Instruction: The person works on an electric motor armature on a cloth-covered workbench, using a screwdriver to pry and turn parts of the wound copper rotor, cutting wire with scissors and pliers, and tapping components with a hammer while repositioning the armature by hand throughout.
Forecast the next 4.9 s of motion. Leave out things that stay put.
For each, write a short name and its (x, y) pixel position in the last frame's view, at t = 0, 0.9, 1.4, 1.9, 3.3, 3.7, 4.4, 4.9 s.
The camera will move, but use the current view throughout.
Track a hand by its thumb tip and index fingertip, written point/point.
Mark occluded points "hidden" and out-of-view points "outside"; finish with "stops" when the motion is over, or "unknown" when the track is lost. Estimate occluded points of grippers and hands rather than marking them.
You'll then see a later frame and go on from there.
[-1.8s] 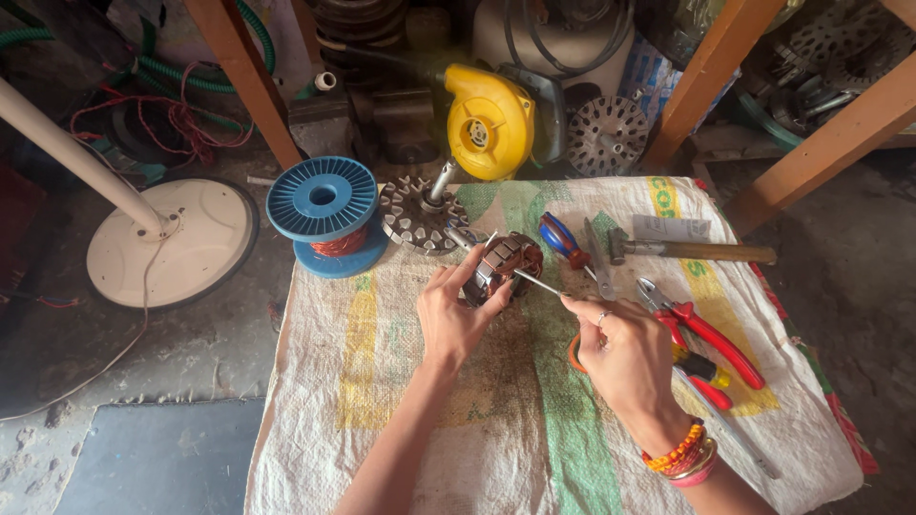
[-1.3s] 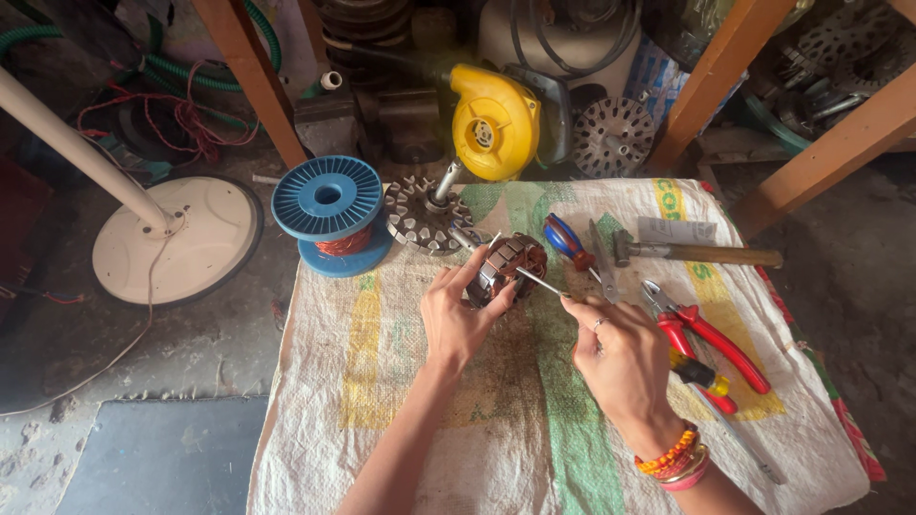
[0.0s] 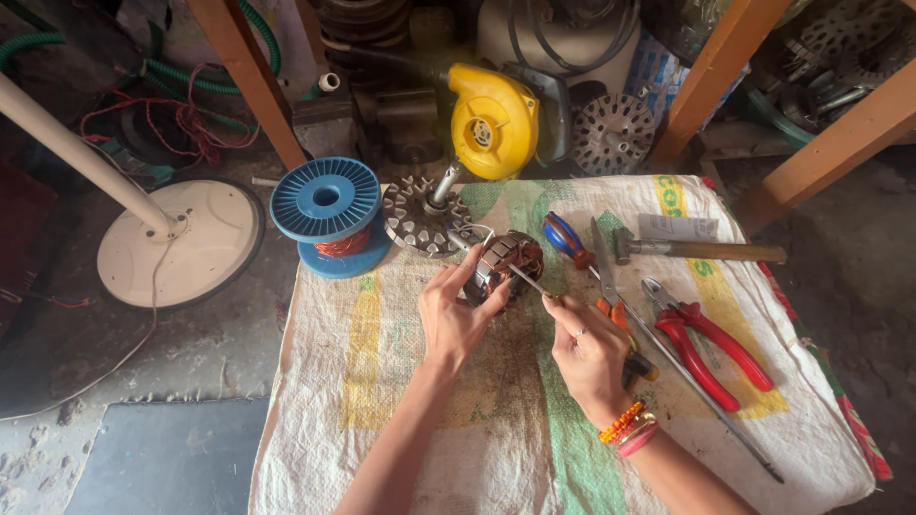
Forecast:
yellow and black screwdriver: (587, 323) (638, 307) (595, 338) (575, 347) (643, 322) (614, 352) (562, 342) (610, 337)
left hand: (506, 286)/(475, 244) (513, 300)/(486, 252) (512, 290)/(485, 246) (512, 290)/(486, 246) (519, 296)/(493, 250) (521, 298)/(490, 252) (509, 287)/(477, 248) (515, 298)/(494, 248)
right hand: (559, 313)/(551, 296) (577, 316)/(570, 299) (568, 318)/(562, 297) (554, 322)/(547, 303) (590, 309)/(573, 290) (578, 334)/(569, 317) (543, 320)/(538, 301) (579, 319)/(572, 303)

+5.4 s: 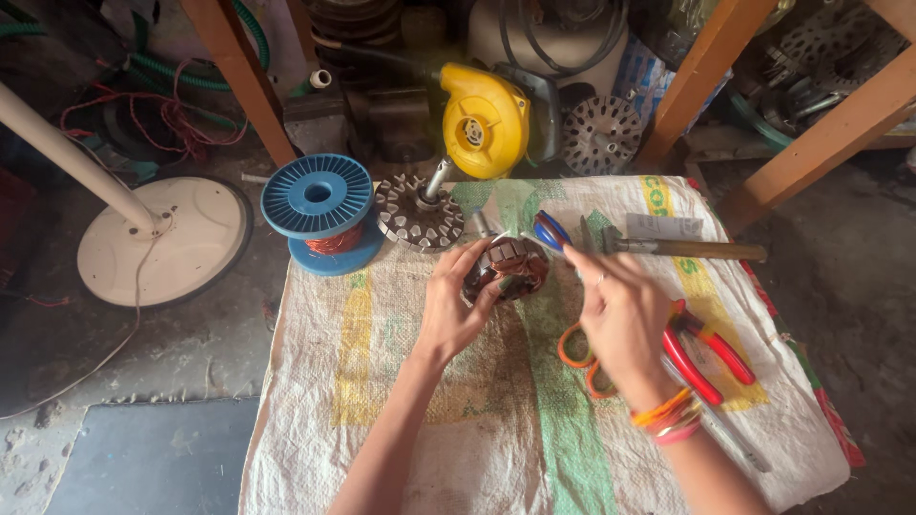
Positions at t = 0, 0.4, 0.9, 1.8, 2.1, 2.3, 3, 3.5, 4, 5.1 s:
yellow and black screwdriver: (627, 289) (614, 210) (566, 185) (567, 203) (562, 209) (556, 205) (582, 185) (552, 190) (541, 198) (636, 328)
left hand: (502, 284)/(487, 237) (491, 284)/(484, 235) (508, 285)/(496, 246) (528, 298)/(517, 254) (528, 296)/(517, 255) (518, 295)/(515, 254) (503, 298)/(506, 253) (521, 306)/(516, 259) (518, 297)/(508, 258) (520, 295)/(506, 255)
right hand: (593, 277)/(571, 251) (578, 252)/(548, 241) (548, 238)/(535, 235) (560, 249)/(543, 252) (555, 250)/(548, 252) (547, 251)/(538, 251) (554, 242)/(578, 253) (551, 251)/(534, 250) (534, 250)/(523, 247) (523, 290)/(517, 270)

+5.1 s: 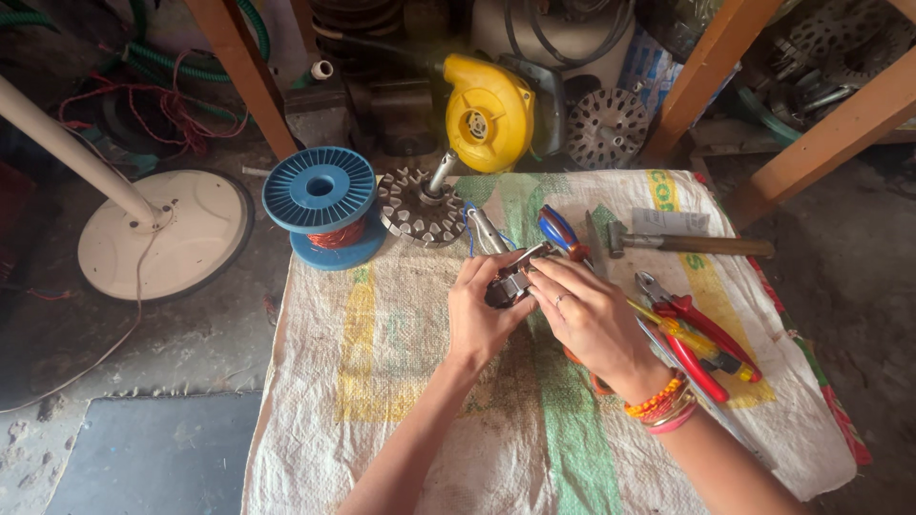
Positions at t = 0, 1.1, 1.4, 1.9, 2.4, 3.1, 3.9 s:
yellow and black screwdriver: (671, 328) (671, 328) (671, 328) (671, 328) (671, 328) (674, 310) (648, 207)
left hand: (534, 296)/(519, 254) (528, 300)/(506, 261) (528, 299)/(508, 256) (524, 296)/(500, 253) (525, 285)/(500, 244) (526, 284)/(500, 243) (529, 286)/(512, 244)
right hand: (539, 291)/(532, 271) (528, 279)/(530, 273) (536, 288)/(526, 271) (533, 281)/(524, 275) (529, 268)/(527, 258) (636, 293)/(627, 273) (598, 241)/(592, 240)

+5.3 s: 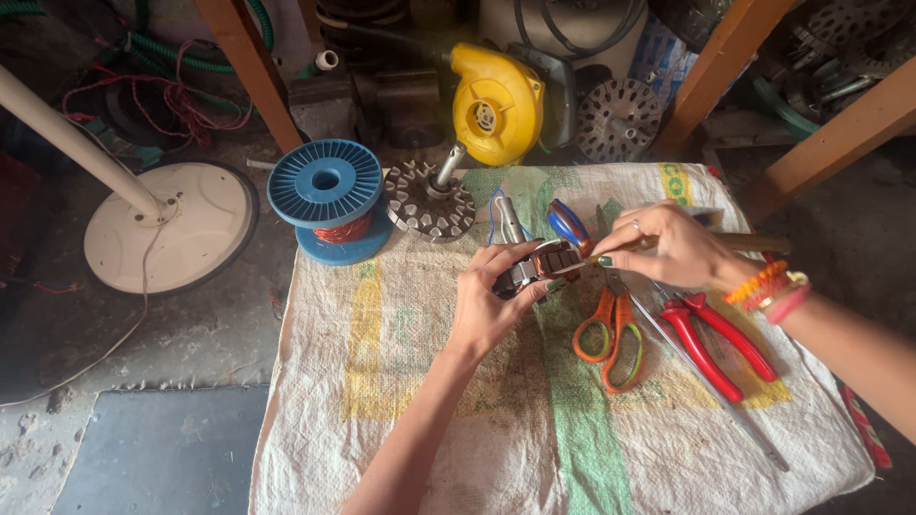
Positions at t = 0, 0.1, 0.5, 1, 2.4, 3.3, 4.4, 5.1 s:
copper-wound motor armature: (534, 267) (535, 268) (533, 268) (532, 272) (515, 297) (510, 289) (514, 264) (510, 268)
yellow and black screwdriver: (637, 246) (647, 232) (626, 250) (639, 236) (584, 326) (576, 320) (568, 289) (571, 281)
left hand: (550, 291)/(536, 246) (551, 291)/(535, 246) (549, 290)/(537, 245) (549, 298)/(541, 250) (491, 337)/(476, 275) (486, 318)/(493, 300) (487, 292)/(489, 275) (503, 311)/(495, 298)
right hand: (614, 265)/(596, 254) (617, 258)/(603, 247) (590, 267)/(578, 260) (590, 270)/(581, 256) (547, 312)/(544, 306) (533, 302)/(533, 302) (525, 269)/(533, 274) (530, 274)/(532, 269)

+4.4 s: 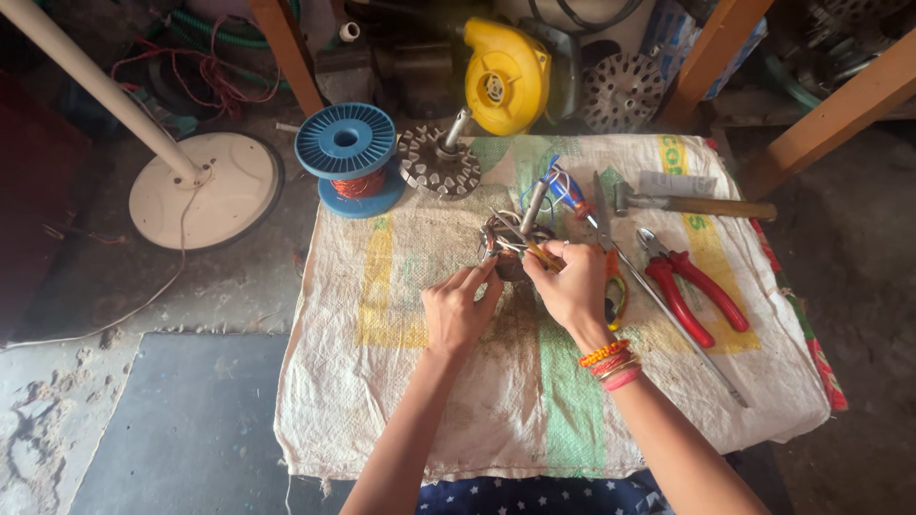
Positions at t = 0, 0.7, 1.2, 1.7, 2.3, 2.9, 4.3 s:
yellow and black screwdriver: (563, 270) (566, 264) (567, 263) (573, 269) (625, 230) (595, 196) (615, 341)
left hand: (491, 272)/(494, 257) (505, 289)/(497, 276) (503, 287)/(491, 262) (507, 288)/(493, 262) (516, 287)/(483, 264) (517, 287)/(490, 259) (499, 277)/(503, 269)
right hand: (527, 252)/(534, 257) (531, 257)/(534, 253) (534, 260)/(535, 254) (537, 258)/(535, 242) (571, 256)/(556, 243) (567, 224)/(582, 226) (574, 315)/(571, 302)

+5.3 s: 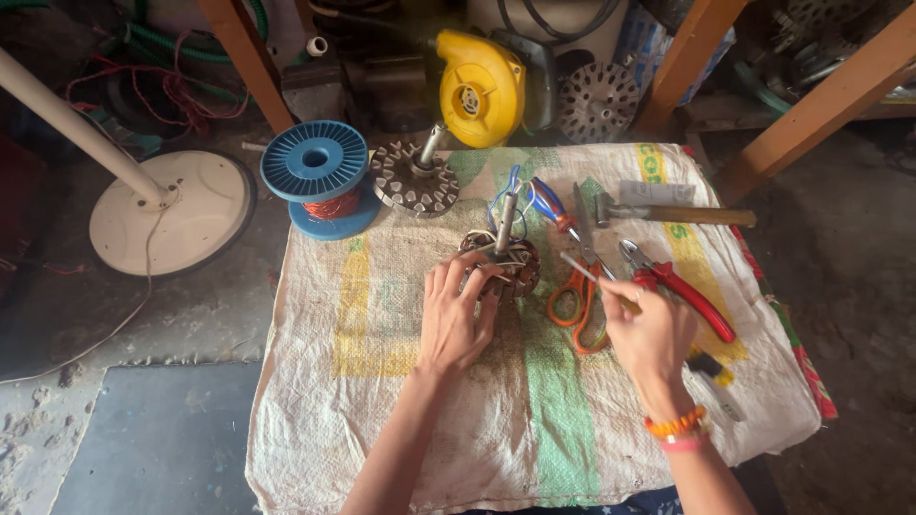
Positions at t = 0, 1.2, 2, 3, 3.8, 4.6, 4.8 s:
copper-wound motor armature: (499, 265) (499, 256) stops
yellow and black screwdriver: (647, 318) (619, 303) (589, 275) (617, 304) (607, 298) (566, 302) (556, 319)
left hand: (490, 298)/(495, 268) (504, 270)/(488, 229) (492, 262)/(475, 214) (505, 267)/(485, 224) (500, 263)/(480, 222) stops
right hand: (608, 292)/(608, 279) (603, 288)/(594, 261) (560, 265)/(550, 248) (560, 273)/(562, 278) (561, 276)/(556, 258) (551, 289)/(542, 273) (543, 297)/(526, 290)

